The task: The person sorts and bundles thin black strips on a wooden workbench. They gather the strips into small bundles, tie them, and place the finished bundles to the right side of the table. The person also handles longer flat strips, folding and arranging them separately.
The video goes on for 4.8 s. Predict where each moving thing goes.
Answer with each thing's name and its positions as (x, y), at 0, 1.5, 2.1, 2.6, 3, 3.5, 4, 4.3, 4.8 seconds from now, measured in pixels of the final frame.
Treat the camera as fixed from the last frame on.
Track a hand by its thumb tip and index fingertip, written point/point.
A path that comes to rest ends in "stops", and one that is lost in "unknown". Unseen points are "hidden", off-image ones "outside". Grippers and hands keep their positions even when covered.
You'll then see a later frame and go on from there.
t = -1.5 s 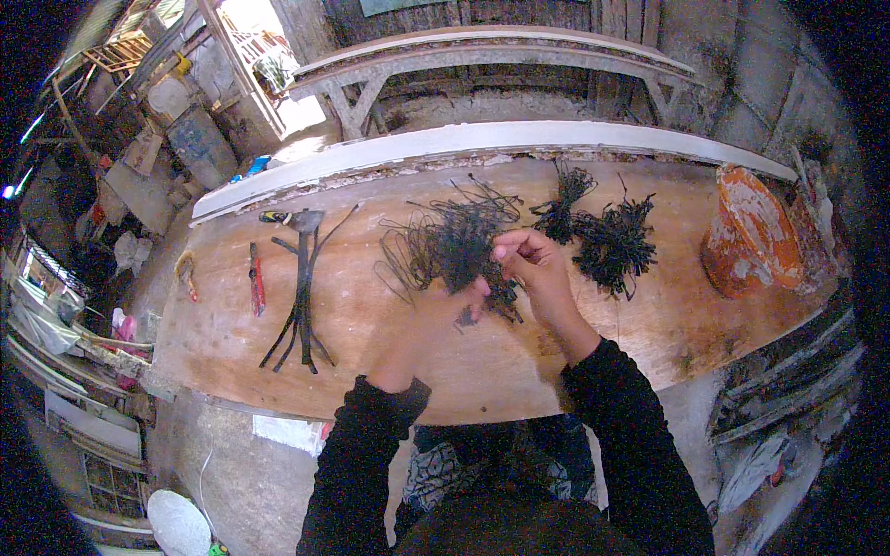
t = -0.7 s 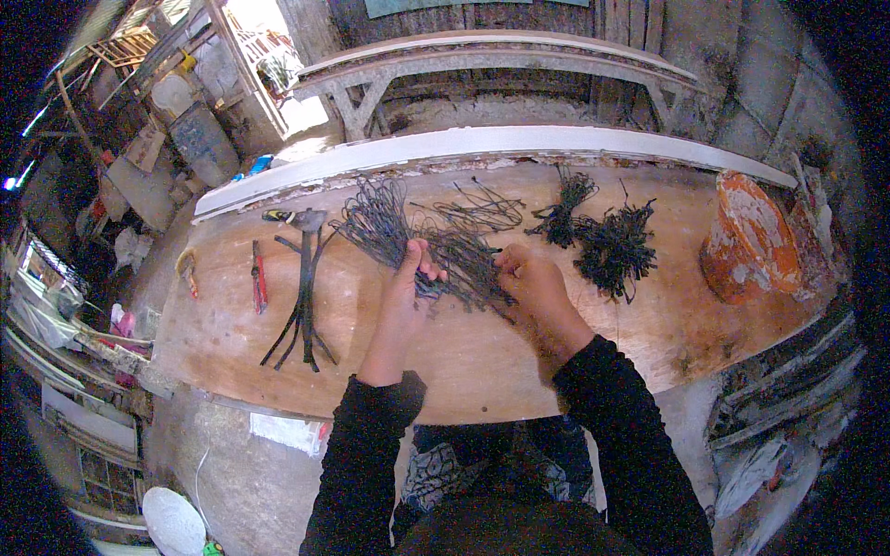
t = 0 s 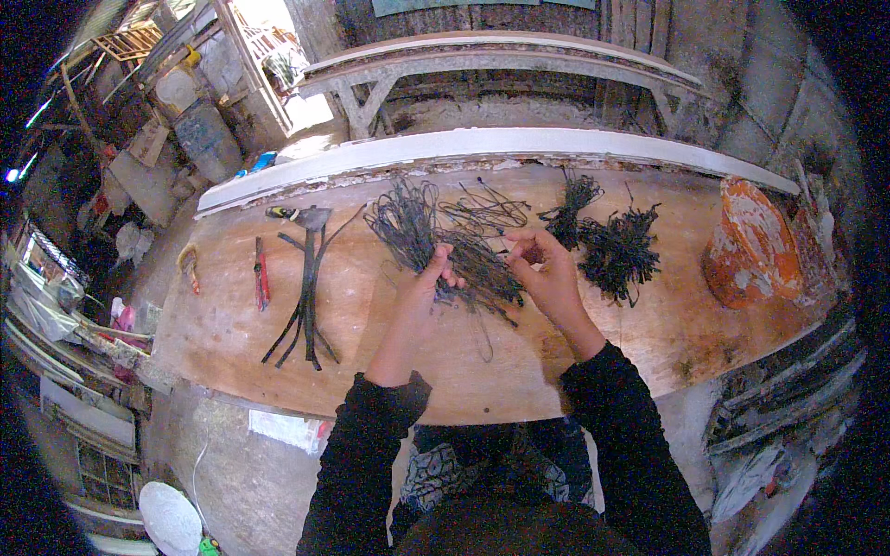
bundle of thin black looped strips: (414, 239) (370, 240) (376, 238) (453, 246) (466, 249) (388, 237) (406, 239) (459, 250) (440, 241)
left hand: (441, 248)/(451, 250) (392, 238)/(403, 245) (396, 239)/(410, 243) (481, 270)/(480, 263) (499, 288)/(494, 266) (417, 243)/(426, 236) (433, 253)/(445, 255) (483, 276)/(486, 274) (464, 261)/(467, 259)
right hand: (514, 258)/(512, 246) (522, 298)/(522, 284) (512, 269)/(514, 264) (493, 266)/(493, 262) (489, 273)/(488, 273) (494, 284)/(499, 275) (499, 270)/(502, 269) (494, 268)/(493, 267) (502, 274)/(494, 261)

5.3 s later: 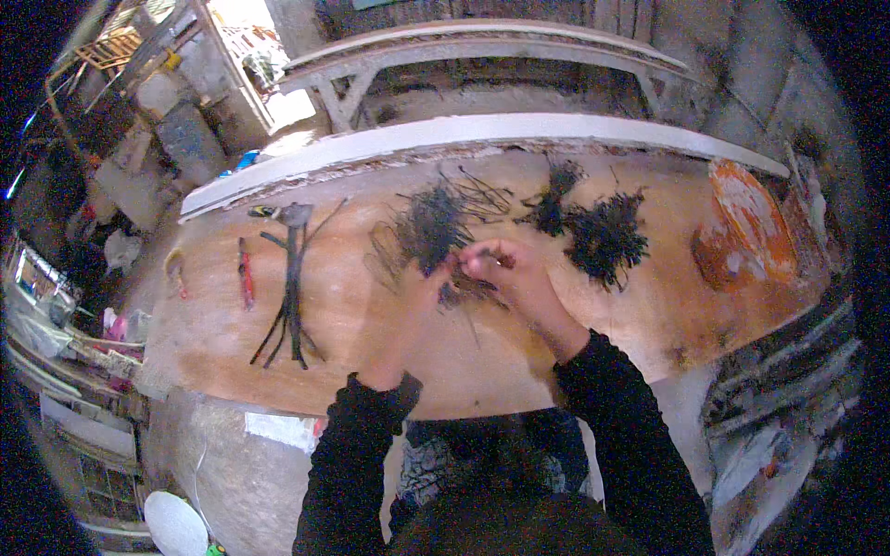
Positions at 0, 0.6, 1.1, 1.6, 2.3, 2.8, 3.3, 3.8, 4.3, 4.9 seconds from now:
bundle of thin black looped strips: (434, 236) (528, 305) (443, 249) (461, 243) (478, 257) (469, 268) (464, 272) (458, 281) (466, 285) (468, 285)
left hand: (453, 259)/(453, 257) (527, 344)/(495, 282) (475, 268)/(462, 254) (463, 279)/(446, 256) (469, 290)/(456, 255) (468, 293)/(452, 236) (465, 295)/(458, 231) (446, 274)/(446, 227) (466, 267)/(457, 237) (463, 269)/(453, 235)
right hand: (475, 259)/(469, 250) (484, 246)/(483, 250) (491, 245)/(486, 241) (469, 302)/(450, 289) (473, 279)/(465, 274) (473, 281)/(461, 271) (471, 274)/(465, 267) (474, 271)/(469, 266) (479, 267)/(468, 259) (480, 268)/(469, 259)

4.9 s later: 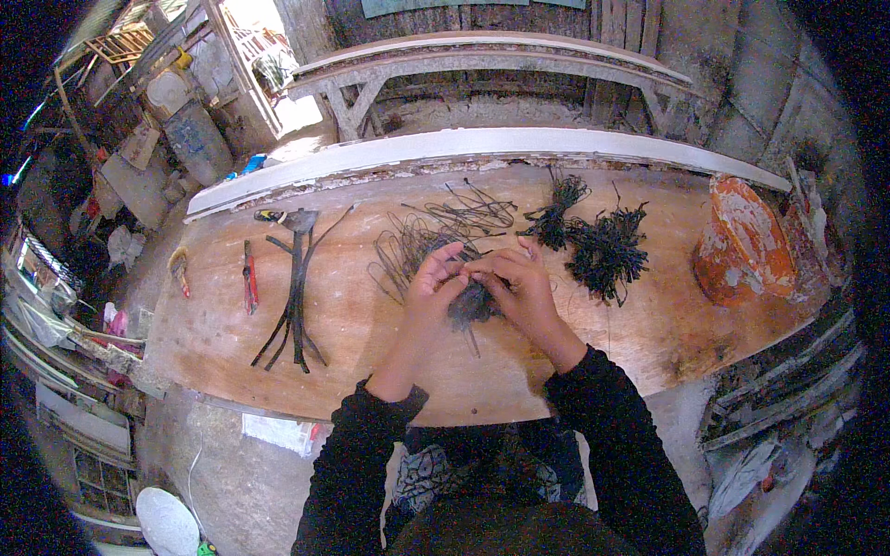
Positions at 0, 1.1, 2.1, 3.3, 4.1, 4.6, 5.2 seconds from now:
bundle of thin black looped strips: (471, 295) (476, 298) (483, 301) (466, 305) (511, 260) (528, 248) (579, 199)
left hand: (466, 279)/(458, 245) (465, 296)/(472, 250) (472, 276)/(465, 247) (435, 271)/(427, 276) (473, 289)/(470, 275) (470, 290)/(464, 277) (463, 271)/(454, 258)
right hand: (483, 278)/(472, 269) (482, 275)/(490, 258) (480, 279)/(475, 257) (469, 304)/(469, 297) (476, 281)/(472, 272) (471, 306)/(465, 288) (586, 202)/(589, 194)

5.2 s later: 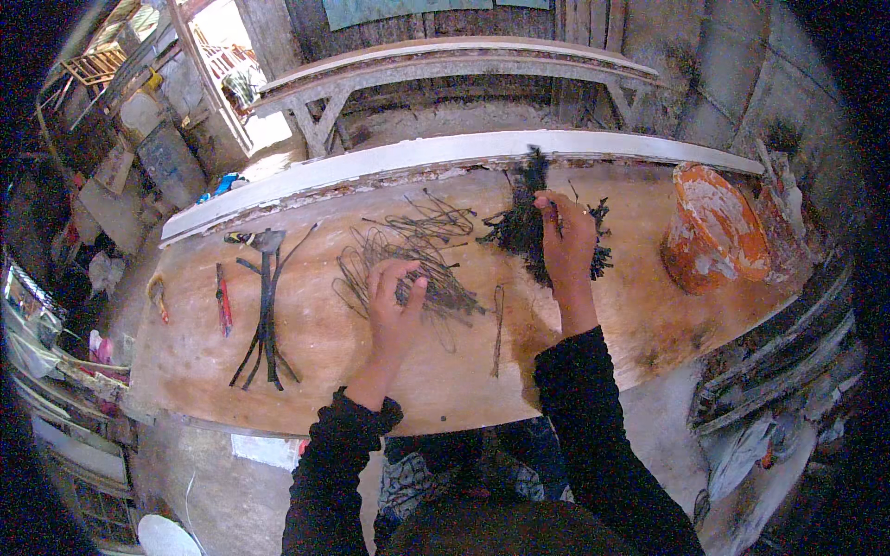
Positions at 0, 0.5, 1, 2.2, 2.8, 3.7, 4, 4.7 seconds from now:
bundle of thin black looped strips: (530, 202) (526, 221) stops
small bunch of thin black looped strips: hidden hidden hidden (376, 263) (348, 261) (358, 269) (337, 268) (379, 267)
left hand: (422, 281)/(413, 269) (414, 282)/(418, 274) (437, 293)/(430, 262) (380, 266)/(401, 260) (345, 256)/(365, 247) (352, 258)/(371, 268) (328, 259)/(346, 259) (381, 263)/(394, 266)
right hand: (542, 203)/(546, 195) (541, 214)/(546, 195) (492, 279)/(495, 272) (453, 263)/(456, 253) (453, 284)/(464, 278) (451, 280)/(454, 263) (459, 295)/(460, 284) (430, 291)/(431, 282)

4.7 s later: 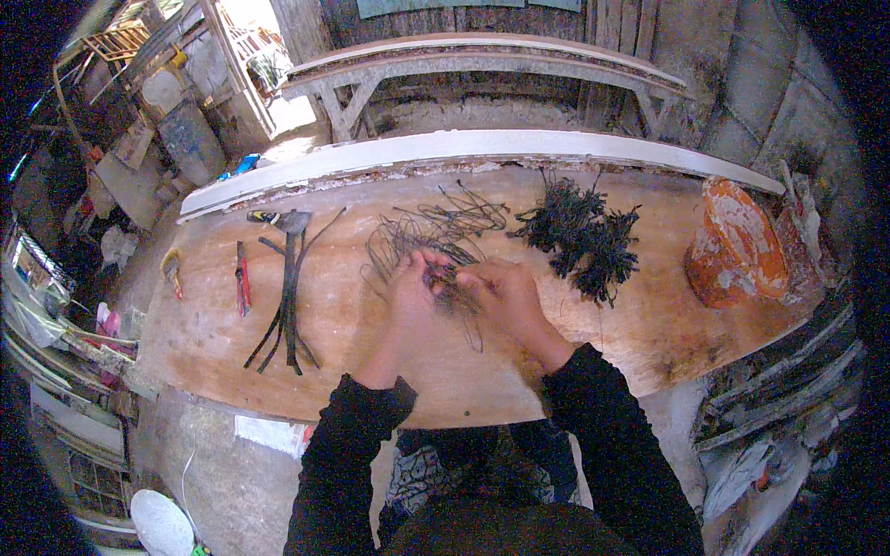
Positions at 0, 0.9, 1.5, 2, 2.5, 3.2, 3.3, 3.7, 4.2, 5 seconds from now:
small bunch of thin black looped strips: (413, 256) (426, 254) (400, 251) (414, 253) (415, 255) (401, 251) (401, 251) (406, 252) (399, 257) (370, 266)
left hand: (415, 252)/(428, 256) (441, 263)/(446, 256) (398, 245)/(417, 250) (414, 249)/(429, 249) (426, 254)/(443, 255) (401, 244)/(417, 255) (399, 243)/(414, 255) (406, 245)/(426, 248) (400, 246)/(420, 245) (360, 246)/(377, 246)
right hand: (464, 284)/(464, 274) (474, 277)/(474, 273) (489, 292)/(490, 279) (490, 266)/(497, 266) (521, 239)/(522, 241) (476, 275)/(474, 276) (481, 269)/(480, 272) (475, 270)/(476, 274) (486, 259)/(488, 262) (475, 276)/(480, 278)

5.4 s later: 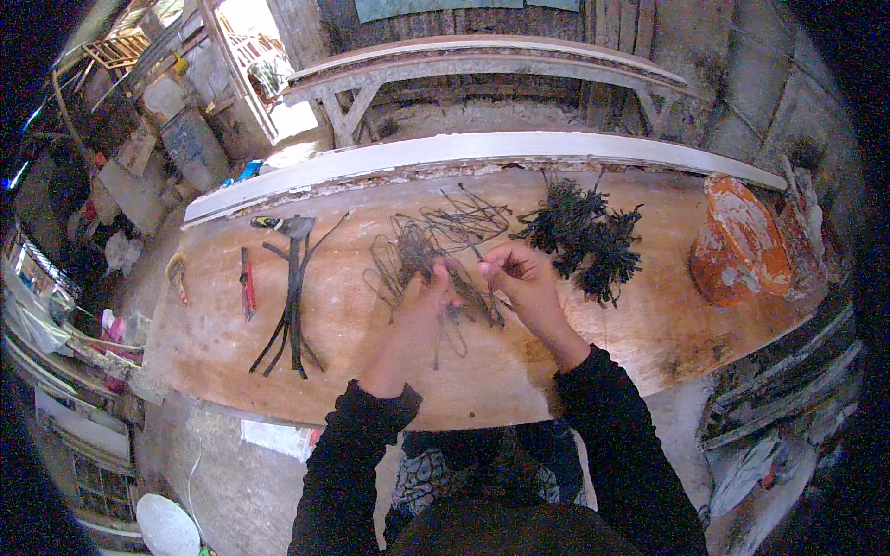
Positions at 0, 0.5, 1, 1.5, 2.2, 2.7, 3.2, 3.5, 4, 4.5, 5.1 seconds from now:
small bunch of thin black looped strips: (420, 261) (440, 268) (417, 264) (367, 262) (411, 258) (371, 255) (396, 258) (404, 259) (401, 258) (421, 263) (357, 258)
left hand: (439, 268)/(453, 267) (483, 300)/(477, 279) (446, 279)/(449, 265) (379, 255)/(384, 245) (415, 254)/(434, 265) (373, 244)/(395, 243) (394, 249)/(419, 249) (402, 257)/(432, 250) (405, 256)/(424, 265) (439, 264)/(451, 274) (357, 247)/(375, 251)
right hand: (483, 266)/(485, 268) (469, 284)/(475, 284) (477, 275)/(474, 273) (498, 286)/(499, 279) (466, 293)/(470, 290) (493, 291)/(498, 285) (511, 243)/(510, 246) (465, 286)/(467, 285) (463, 291)/(465, 293) (460, 297)/(457, 288) (490, 292)/(494, 285)

